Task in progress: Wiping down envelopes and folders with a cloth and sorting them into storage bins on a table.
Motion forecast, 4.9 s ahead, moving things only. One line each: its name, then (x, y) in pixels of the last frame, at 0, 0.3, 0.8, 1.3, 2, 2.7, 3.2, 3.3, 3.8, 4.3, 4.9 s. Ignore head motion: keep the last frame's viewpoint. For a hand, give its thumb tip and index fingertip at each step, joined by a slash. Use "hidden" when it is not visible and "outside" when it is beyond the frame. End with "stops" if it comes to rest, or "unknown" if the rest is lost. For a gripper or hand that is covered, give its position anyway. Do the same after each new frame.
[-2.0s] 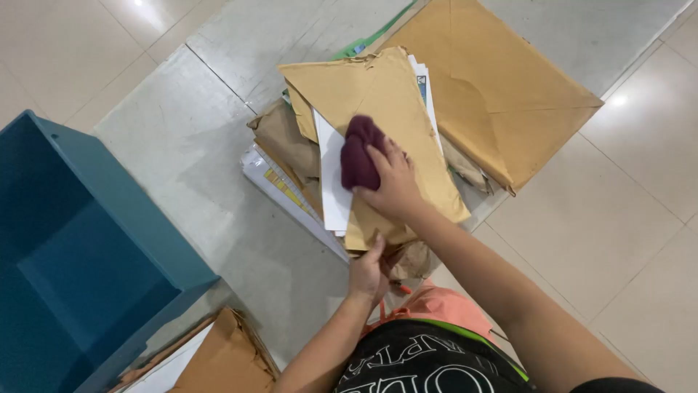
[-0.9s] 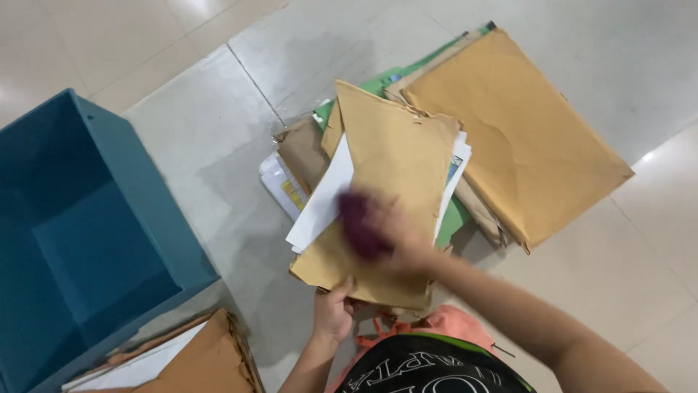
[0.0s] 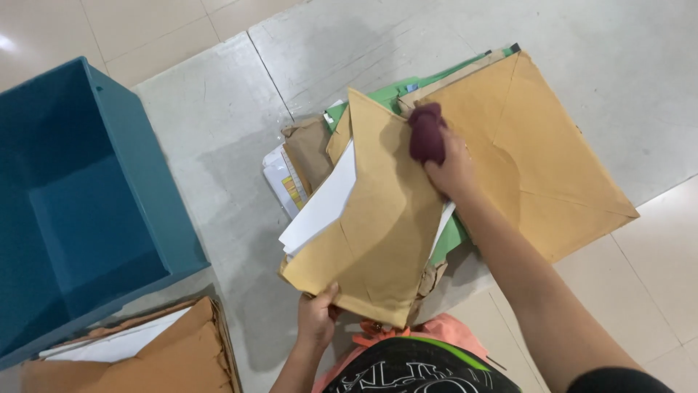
maroon cloth: (426, 133) (323, 270) (416, 195) (500, 127) (347, 169) (490, 124) (495, 128) stops
torn yellow envelope with papers: (376, 210) (379, 206) (412, 188) (376, 195) (386, 203) (399, 193) (380, 203) (379, 198) (378, 206) stops
left hand: (332, 284)/(333, 274) (330, 280)/(334, 270) (334, 273)/(323, 252) (334, 259)/(350, 247) (331, 266)/(341, 247) (307, 264)/(308, 239) (325, 259)/(327, 253) (324, 260)/(326, 253) (314, 193)/(307, 175) (336, 179)/(327, 163) (348, 163)/(336, 164)
right hand: (425, 169)/(434, 132) (357, 288)/(335, 259) (443, 119)/(430, 97) (492, 150)/(495, 137) (368, 202)/(359, 165) (490, 150)/(520, 106) (480, 173)/(456, 173) (484, 172)/(467, 178) (460, 269)/(455, 264) (453, 199)/(462, 187) (441, 211)/(442, 201)

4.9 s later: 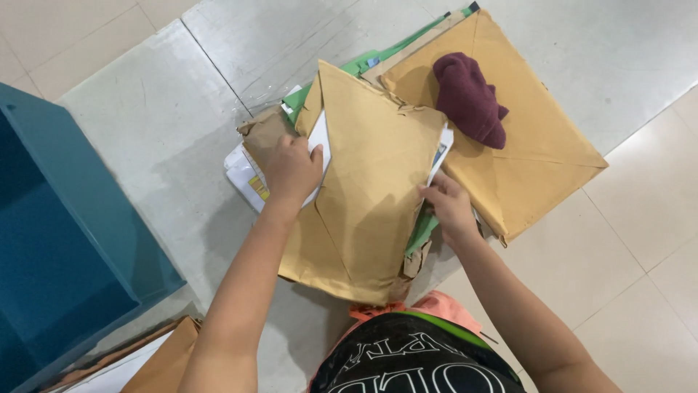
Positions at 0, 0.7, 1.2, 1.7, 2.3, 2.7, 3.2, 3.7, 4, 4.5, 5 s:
torn yellow envelope with papers: (360, 188) (366, 201) (364, 201) (363, 203) (332, 205) (340, 204) (392, 236) (357, 236) (237, 334) (158, 379) (162, 340)
left hand: (320, 147)/(308, 150) (299, 134)/(295, 134) (300, 137)/(273, 126) (298, 141)/(283, 117) (287, 207)/(284, 185) (299, 189)/(301, 174) (261, 206)/(270, 201) (259, 324)/(255, 305) outside outside outside
right hand: (422, 188)/(421, 177) (411, 167)/(420, 139) (400, 160)/(421, 138) (400, 161)/(400, 161) (381, 144)/(405, 88) (425, 159)/(425, 133) (477, 265)/(468, 251) (421, 238)/(412, 222) (298, 323)/(311, 317) outside/(213, 383) (284, 301)/(281, 293)

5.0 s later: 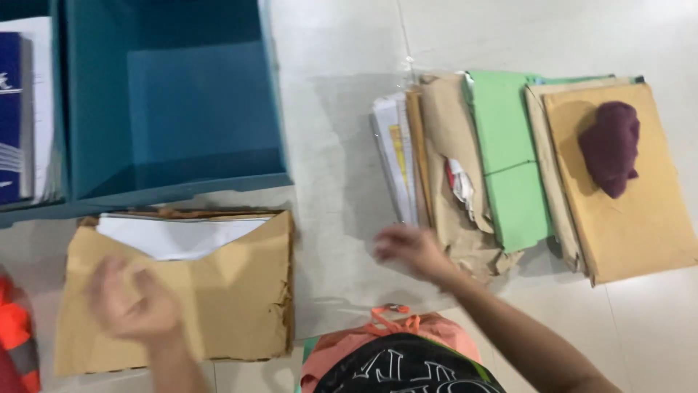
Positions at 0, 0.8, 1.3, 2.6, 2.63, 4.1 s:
maroon cloth: (611, 147) (583, 173) (583, 106) (668, 231) (676, 236) (503, 69)
golden manila envelope: (624, 183) (622, 174) (629, 184) (657, 156) (662, 149) (501, 197)
left hand: (138, 266)/(116, 261) (578, 176)/(564, 153) (574, 183)/(568, 165) (688, 135)/(686, 126) outside (480, 242)/(489, 229)
right hand: (385, 245)/(379, 238) (580, 201)/(607, 179) (579, 135)/(607, 97) (674, 239)/outside (683, 242)/outside (507, 100)/(523, 59)

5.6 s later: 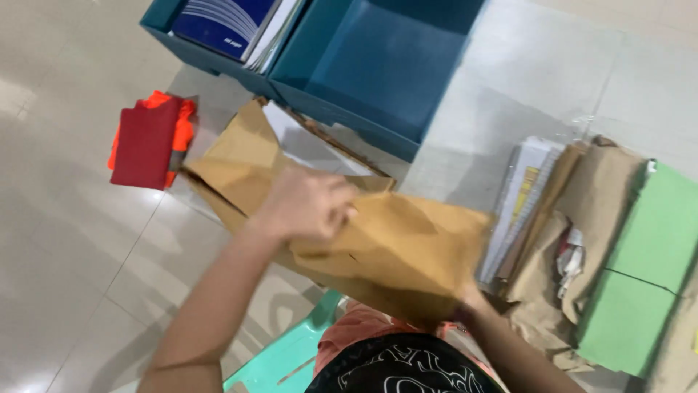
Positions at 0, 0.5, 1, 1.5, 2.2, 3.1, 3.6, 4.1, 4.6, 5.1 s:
maroon cloth: hidden (415, 250) (366, 256) (548, 283) (695, 385) outside outside outside outside (651, 367)
golden manila envelope: (349, 240) (294, 205) (288, 205) (271, 177) stops
tan envelope with yellow label: outside outside outside outside outside outside outside outside outside (605, 279)
left hand: (347, 209)/(345, 202) (325, 214)/(313, 180) (227, 230)/(206, 228) (370, 201)/(372, 175) (655, 309)/(638, 269) (645, 302)/(633, 268) (666, 306)/(641, 287) (665, 328)/(661, 297) outside (548, 319)/(564, 316)
right hand: (433, 258)/(429, 240) (420, 246)/(430, 219) (364, 248)/(370, 222) (550, 288)/(565, 258) (641, 381)/outside (685, 326)/outside outside outside outside (608, 383)/(656, 379)

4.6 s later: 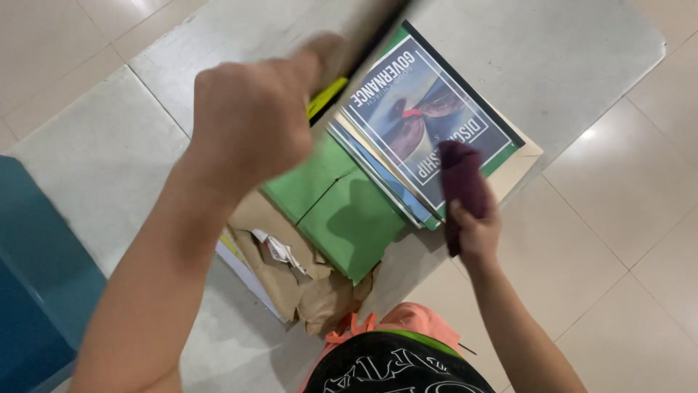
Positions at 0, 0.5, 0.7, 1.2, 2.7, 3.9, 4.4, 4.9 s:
maroon cloth: (461, 189) (403, 205) (348, 220) (240, 207) (423, 203) (414, 229) (334, 139) (292, 153)
tan envelope with yellow label: (354, 55) (307, 209) (305, 208) (315, 210) (310, 240) (306, 264) (307, 263) (304, 273)
left hand: (299, 83)/(323, 36) (316, 280)/(322, 264) (317, 277)/(319, 264) (317, 284)/(319, 269) (135, 256)/(126, 223) (197, 274)/(164, 269) (202, 257)/(201, 233) (201, 246)/(204, 218)
right hand: (455, 203)/(474, 175) (405, 241)/(411, 209) (381, 242)/(354, 221) (275, 224)/(241, 210) (423, 234)/(401, 228) (375, 215)/(379, 203) (336, 179)/(342, 162) (328, 191)/(318, 174)

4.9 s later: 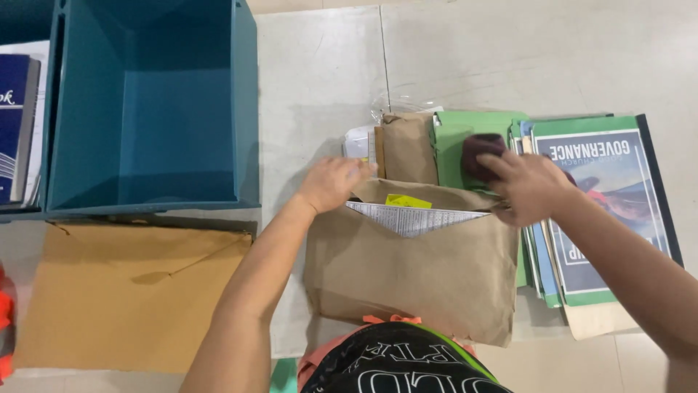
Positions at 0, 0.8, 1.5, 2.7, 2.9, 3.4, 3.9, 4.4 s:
maroon cloth: (487, 159) (517, 140) (493, 205) (272, 236) (290, 286) (254, 303) (536, 294) (604, 254)
tan envelope with yellow label: (412, 260) (414, 258) (410, 261) (159, 286) (167, 289) (147, 287) stops
left hand: (349, 178)/(370, 159) (356, 213)/(370, 216) (310, 268)/(301, 262) (45, 360)/(26, 377) (81, 350)/(81, 354) (58, 383)/outside (393, 274)/(393, 245) (537, 257)/(551, 248)
right hand: (495, 211)/(494, 191) (501, 152)/(507, 150) (490, 242)/(488, 230) (270, 252)/(264, 243) (286, 291)/(278, 275) (250, 312)/(237, 293) (530, 302)/(554, 268) (557, 270)/(602, 253)

